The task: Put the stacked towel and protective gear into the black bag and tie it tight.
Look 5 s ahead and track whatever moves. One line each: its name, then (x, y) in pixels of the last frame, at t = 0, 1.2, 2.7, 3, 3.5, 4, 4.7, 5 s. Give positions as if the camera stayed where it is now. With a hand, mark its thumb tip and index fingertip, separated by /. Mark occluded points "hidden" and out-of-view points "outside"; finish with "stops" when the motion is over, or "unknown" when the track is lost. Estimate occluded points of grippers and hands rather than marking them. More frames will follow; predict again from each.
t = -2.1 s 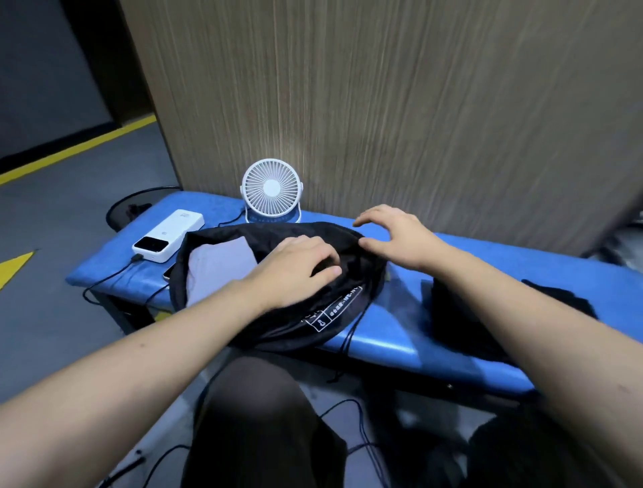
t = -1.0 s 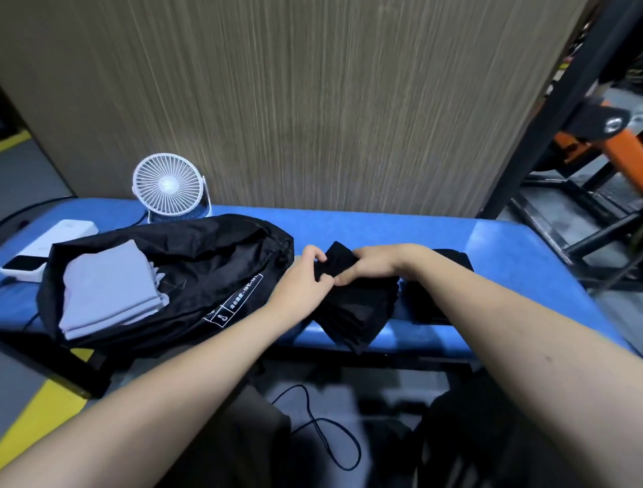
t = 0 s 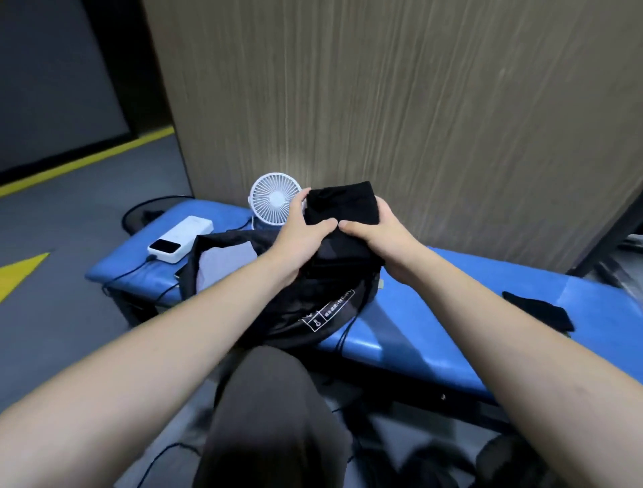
stack of wide black protective sleeves: (342, 226) (294, 273) (300, 279) (293, 270) stops
stack of narrow black protective bands: (537, 317) (537, 317) (537, 317) (537, 317) (537, 317) (534, 339) (425, 248) (345, 234)
left hand: (340, 219)/(314, 191) (295, 254)/(300, 240) (318, 269)/(321, 274) (334, 259)/(333, 260) (472, 293)/(466, 294) (531, 315)/(499, 306) (432, 230)/(430, 232) (349, 221)/(344, 219)
right hand: (341, 225)/(353, 201) (291, 263)/(300, 252) (342, 285)/(334, 264) (348, 260)/(338, 257) (502, 294)/(496, 278) (524, 324)/(539, 300) (419, 245)/(420, 223) (341, 234)/(342, 208)

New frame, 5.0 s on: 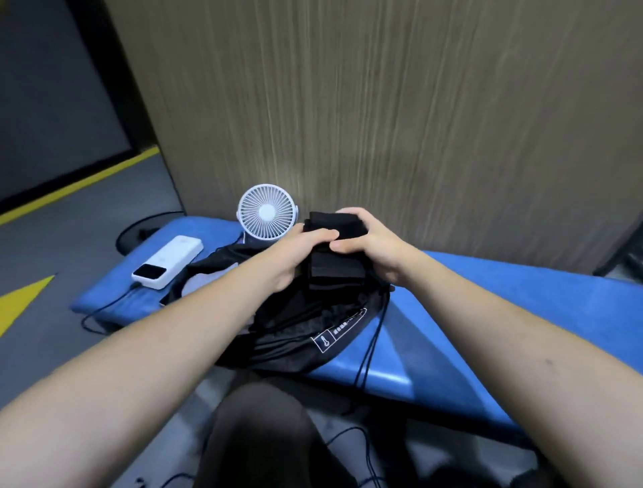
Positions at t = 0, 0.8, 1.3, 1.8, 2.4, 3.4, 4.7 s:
black drawstring bag: (291, 317) (291, 317) (291, 317) (291, 317) (277, 305) (277, 304) (365, 303)
stack of narrow black protective bands: (337, 252) (326, 274) (321, 285) (317, 281) (324, 270) stops
left hand: (341, 235)/(337, 232) (319, 244)/(328, 236) (314, 243)/(323, 247) (302, 268)/(317, 234) (279, 243)/(285, 241) (237, 252)/(242, 246) (291, 239)/(282, 224)
right hand: (332, 251)/(334, 221) (318, 257)/(330, 238) (305, 296)/(312, 253) (317, 287)/(316, 249) (347, 287)/(347, 261) (352, 279)/(360, 285) (429, 271)/(419, 235)

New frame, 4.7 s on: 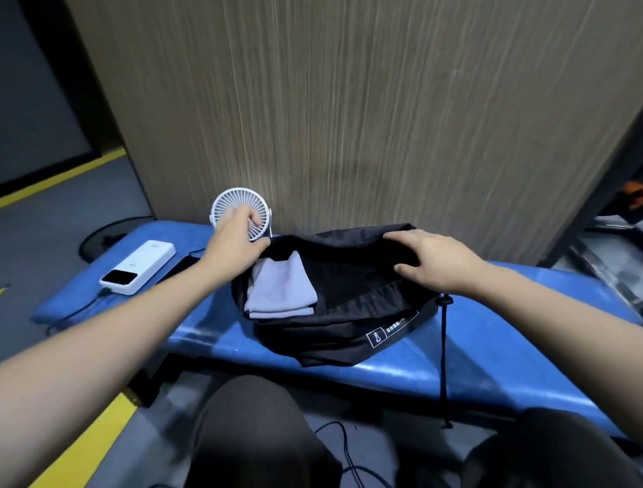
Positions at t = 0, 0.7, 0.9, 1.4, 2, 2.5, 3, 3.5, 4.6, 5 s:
black drawstring bag: (337, 297) (332, 296) (328, 294) (315, 298) (318, 281) (334, 281) (340, 276) (348, 286) (348, 294) (355, 297)
left hand: (265, 240)/(256, 226) (238, 297)/(244, 289) (213, 296)/(247, 292) (209, 241)/(230, 250) (186, 214)/(195, 212) (420, 298)/(406, 221) (450, 267)/(442, 240) (465, 247)/(437, 256) (438, 249)/(419, 256) (437, 241)/(415, 250)
right hand: (395, 267)/(385, 234) (296, 329)/(317, 318) (313, 349)/(316, 329) (316, 278)/(317, 265) (388, 275)/(387, 208) (433, 285)/(440, 250) (450, 250)/(451, 256) (492, 243)/(504, 248) (439, 271)/(434, 256) (447, 237)/(458, 251)

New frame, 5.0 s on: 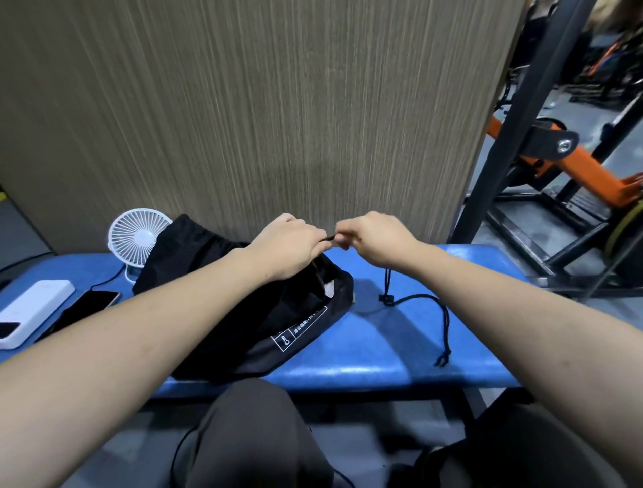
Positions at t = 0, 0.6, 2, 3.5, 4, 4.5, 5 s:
black drawstring bag: (251, 307) (265, 305) (260, 313) (247, 312) (371, 306) (488, 308) (491, 309)
left hand: (329, 237)/(311, 249) (312, 230)/(293, 243) (304, 238)/(289, 246) (208, 328)/(194, 289) (343, 312)/(319, 268) (462, 309)/(436, 268) (458, 299)/(434, 258)
right hand: (338, 232)/(350, 244) (353, 263)/(356, 240) (306, 248)/(312, 257) (272, 317)/(272, 271) (395, 314)/(394, 269) (522, 325)/(529, 281) (523, 328)/(529, 281)

